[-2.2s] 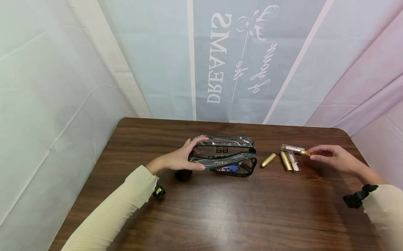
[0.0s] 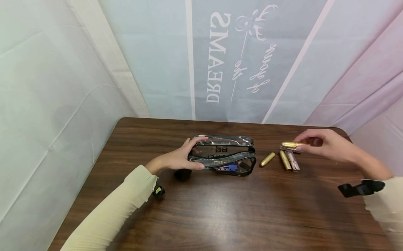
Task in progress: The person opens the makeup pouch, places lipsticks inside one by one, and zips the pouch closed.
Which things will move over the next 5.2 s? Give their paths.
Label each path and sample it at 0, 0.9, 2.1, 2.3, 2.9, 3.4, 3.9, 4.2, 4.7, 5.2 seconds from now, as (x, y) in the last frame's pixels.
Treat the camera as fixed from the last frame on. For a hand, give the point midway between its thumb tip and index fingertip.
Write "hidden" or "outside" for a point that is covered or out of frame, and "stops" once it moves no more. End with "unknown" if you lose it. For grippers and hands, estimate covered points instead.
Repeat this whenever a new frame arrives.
gold bullet-shaped lipstick: (294, 145) (268, 141) (236, 139) (230, 141) (223, 146) (222, 149) (222, 149) hidden hidden hidden
right hand: (303, 148) (273, 143) (240, 142) (233, 144) (226, 148) (225, 151) (226, 152) (224, 154) (225, 151) (224, 149)

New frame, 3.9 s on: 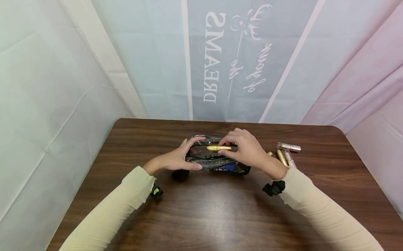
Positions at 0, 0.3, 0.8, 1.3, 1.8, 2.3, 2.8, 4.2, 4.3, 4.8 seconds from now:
right hand: (222, 151) (221, 152) (222, 149) (220, 147) (221, 147) (221, 149) (222, 148) (262, 132) (267, 131) (286, 130)

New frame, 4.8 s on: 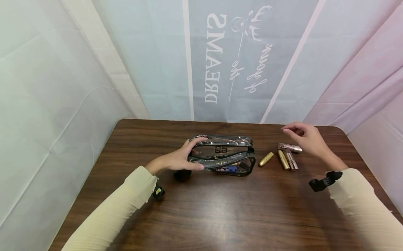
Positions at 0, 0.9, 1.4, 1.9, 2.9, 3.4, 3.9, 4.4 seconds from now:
rose-gold lipstick with clear cap: (290, 148) (290, 148) (290, 147) (290, 147) (289, 140) (286, 140) (285, 141) (279, 140)
right hand: (288, 131) (299, 143) (299, 148) (296, 149) (295, 141) (293, 141) (291, 141) (286, 141)

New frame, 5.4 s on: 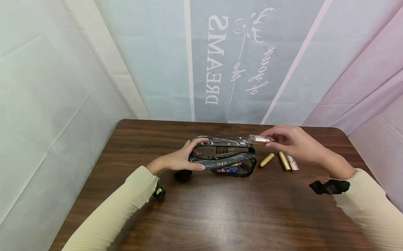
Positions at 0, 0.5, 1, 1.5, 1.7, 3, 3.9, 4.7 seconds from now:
rose-gold lipstick with clear cap: (263, 140) (250, 143) (243, 145) (231, 147) (227, 148) (215, 150) (215, 157) (218, 159)
right hand: (268, 142) (257, 145) (249, 146) (235, 149) (231, 150) (218, 152) (219, 159) (219, 158)

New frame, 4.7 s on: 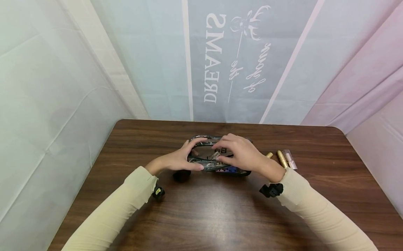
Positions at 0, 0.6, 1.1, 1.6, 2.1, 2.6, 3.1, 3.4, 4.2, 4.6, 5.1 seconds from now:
right hand: (217, 155) (218, 155) (218, 155) (219, 154) (228, 151) (240, 146) (256, 144) (266, 148) (287, 159) (293, 160) (296, 162)

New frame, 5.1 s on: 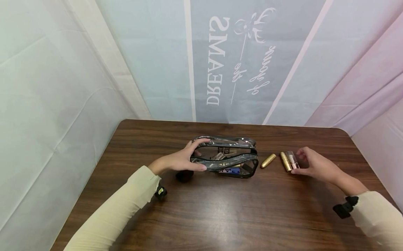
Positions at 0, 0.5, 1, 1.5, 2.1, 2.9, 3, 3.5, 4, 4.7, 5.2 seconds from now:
rose-gold lipstick with clear cap: (293, 161) (293, 161) (293, 161) (286, 156) (279, 151) (273, 142) (274, 141) (275, 145) (270, 147) (269, 139) (255, 141)
right hand: (299, 165) (304, 162) (303, 161) (293, 156) (285, 149) (280, 142) (281, 142) (283, 143) (283, 144) (273, 145) (259, 146)

